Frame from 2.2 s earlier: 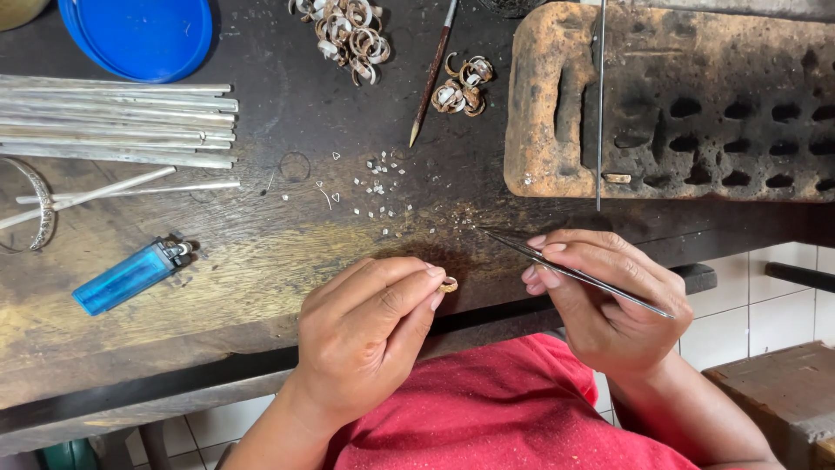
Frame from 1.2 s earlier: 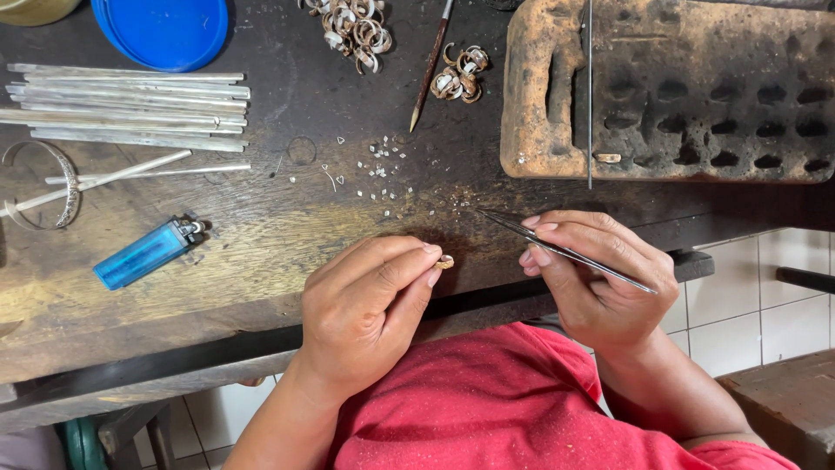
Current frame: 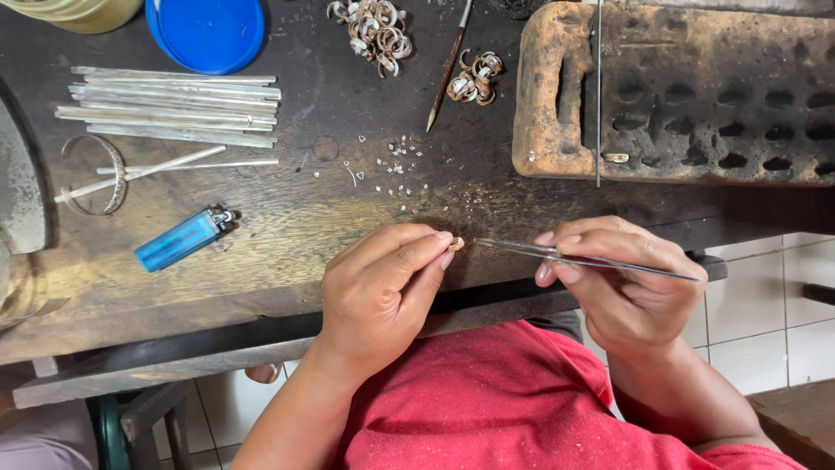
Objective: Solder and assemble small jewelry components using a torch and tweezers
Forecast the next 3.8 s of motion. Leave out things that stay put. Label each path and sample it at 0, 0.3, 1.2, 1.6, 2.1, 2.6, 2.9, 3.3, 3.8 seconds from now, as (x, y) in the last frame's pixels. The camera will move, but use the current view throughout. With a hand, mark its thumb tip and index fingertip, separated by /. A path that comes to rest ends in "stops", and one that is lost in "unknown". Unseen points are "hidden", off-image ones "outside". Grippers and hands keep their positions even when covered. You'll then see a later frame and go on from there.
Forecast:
metal tweezers: (587, 261) (569, 266) (572, 264) (580, 243) (579, 239) (566, 242) (569, 243) (576, 258) (570, 262)
right hand: (554, 258)/(563, 248) (541, 266)/(549, 256) (546, 265)/(554, 250) (548, 228)/(554, 223) (534, 225)/(542, 220) (526, 231)/(537, 227) (532, 230)/(540, 229) (546, 262)/(556, 247) (536, 258)/(547, 250)

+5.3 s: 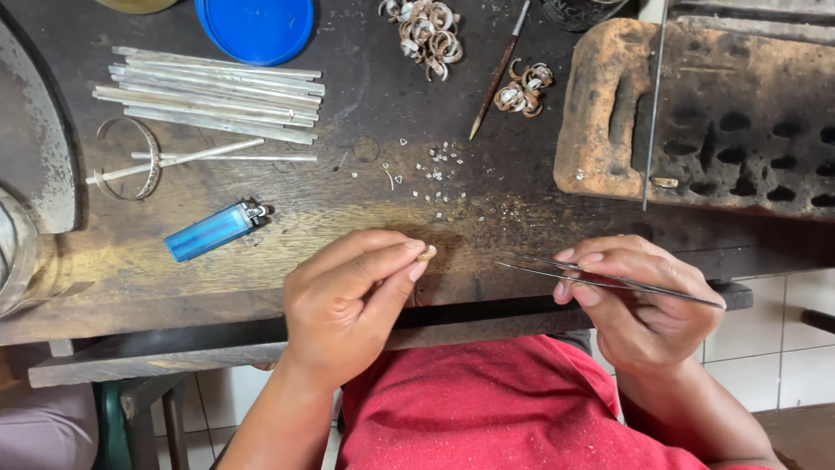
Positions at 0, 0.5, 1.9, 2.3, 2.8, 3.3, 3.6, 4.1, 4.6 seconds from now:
metal tweezers: (611, 282) (532, 248) (520, 322) (630, 292) (575, 271) (577, 271) (578, 259) (576, 261) (601, 287)
small gold-toned ring: (427, 252) (407, 250) (422, 250) (442, 268) (457, 253) stops
left hand: (422, 261)/(425, 252) (402, 256)/(400, 250) (418, 256)/(416, 251) (440, 274)/(443, 266) (448, 257)/(452, 246) stops
right hand: (575, 280)/(585, 265) (500, 235)/(509, 232) (532, 328)/(513, 313) (583, 293)/(598, 277) (540, 264)/(547, 257) (536, 263)/(542, 255) (546, 251)/(551, 245) (544, 253)/(551, 249) (575, 280)/(582, 268)

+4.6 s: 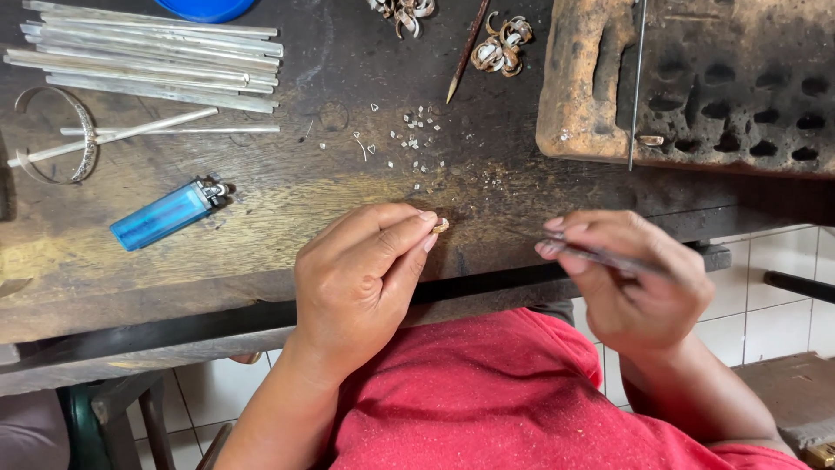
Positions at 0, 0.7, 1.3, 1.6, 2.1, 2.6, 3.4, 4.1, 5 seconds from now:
metal tweezers: (590, 255) (577, 245) (582, 253) (565, 250) (562, 253) stops
right hand: (563, 249)/(569, 236) (542, 234)/(545, 226) (547, 254)/(556, 246) (536, 251)/(544, 243) (532, 253)/(540, 243) (530, 253)/(539, 244) (535, 250)/(543, 239) (534, 250)/(541, 241) (532, 255)/(538, 246)

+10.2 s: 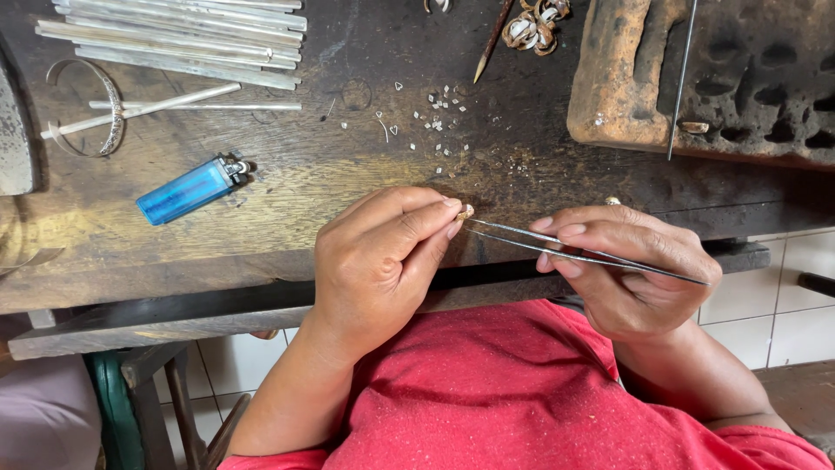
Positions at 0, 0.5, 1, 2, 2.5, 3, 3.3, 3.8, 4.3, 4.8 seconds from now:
metal tweezers: (587, 253) (586, 254) (590, 254) (593, 254) (592, 254) (591, 255) (594, 255) (634, 263) (589, 287) (533, 236)
small gold-toned ring: (465, 211) (464, 212) (466, 212) (467, 214) (467, 213) (466, 214) (467, 215) (459, 230) (443, 235) (441, 234)
left hand: (456, 218)/(458, 209) (457, 219)/(458, 209) (455, 218)/(459, 210) (455, 218)/(459, 210) (458, 218)/(459, 210) (457, 218)/(460, 210) (457, 220)/(459, 211) (449, 240)/(454, 228) (435, 241)/(440, 232) (426, 240)/(433, 231)
right hand: (553, 249)/(565, 239) (551, 249)/(564, 239) (557, 248)/(569, 238) (558, 248)/(569, 237) (558, 247)/(568, 239) (556, 250)/(568, 239) (562, 251)/(574, 239) (634, 285)/(613, 242) (527, 255)/(500, 249) (498, 225)/(457, 224)

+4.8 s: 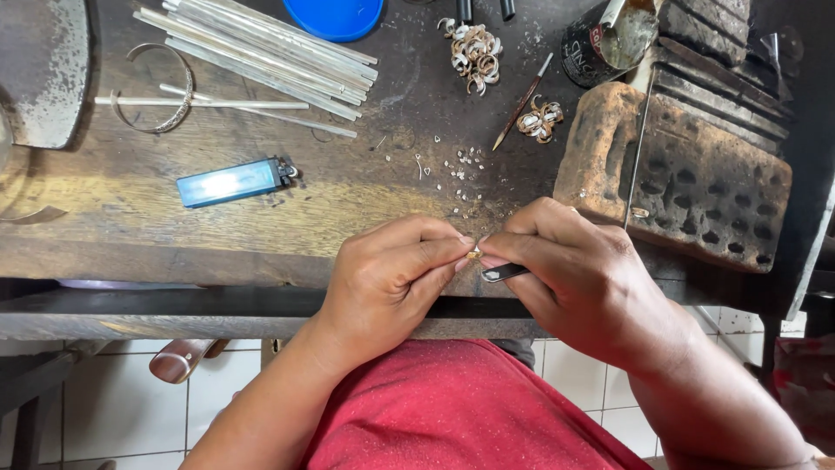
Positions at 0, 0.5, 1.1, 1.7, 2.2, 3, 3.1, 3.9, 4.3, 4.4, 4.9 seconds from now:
metal tweezers: (548, 264) (683, 282) (750, 251) (732, 251) (727, 249) (718, 252) (717, 253) (724, 252) outside outside (685, 323)
small gold-toned ring: (475, 253) (605, 262) (675, 230) stops
left hand: (463, 256)/(473, 248) (483, 253)/(483, 238) (476, 243)/(476, 223) (473, 244)/(476, 225) (475, 244)/(481, 227) (475, 246)/(479, 228) (471, 247)/(477, 228) (477, 247)/(480, 231) (480, 248)/(481, 230) (483, 246)/(483, 234) (486, 250)/(484, 253)
right hand: (518, 253)/(488, 248) (663, 264)/(631, 259) (714, 236)/(698, 226) (709, 237)/(694, 228) (703, 246)/(693, 223) (708, 237)/(698, 235) (706, 237)/(697, 236) (712, 238)/(698, 228) outside/(826, 290) outside/(787, 319) (721, 329)/(665, 289)

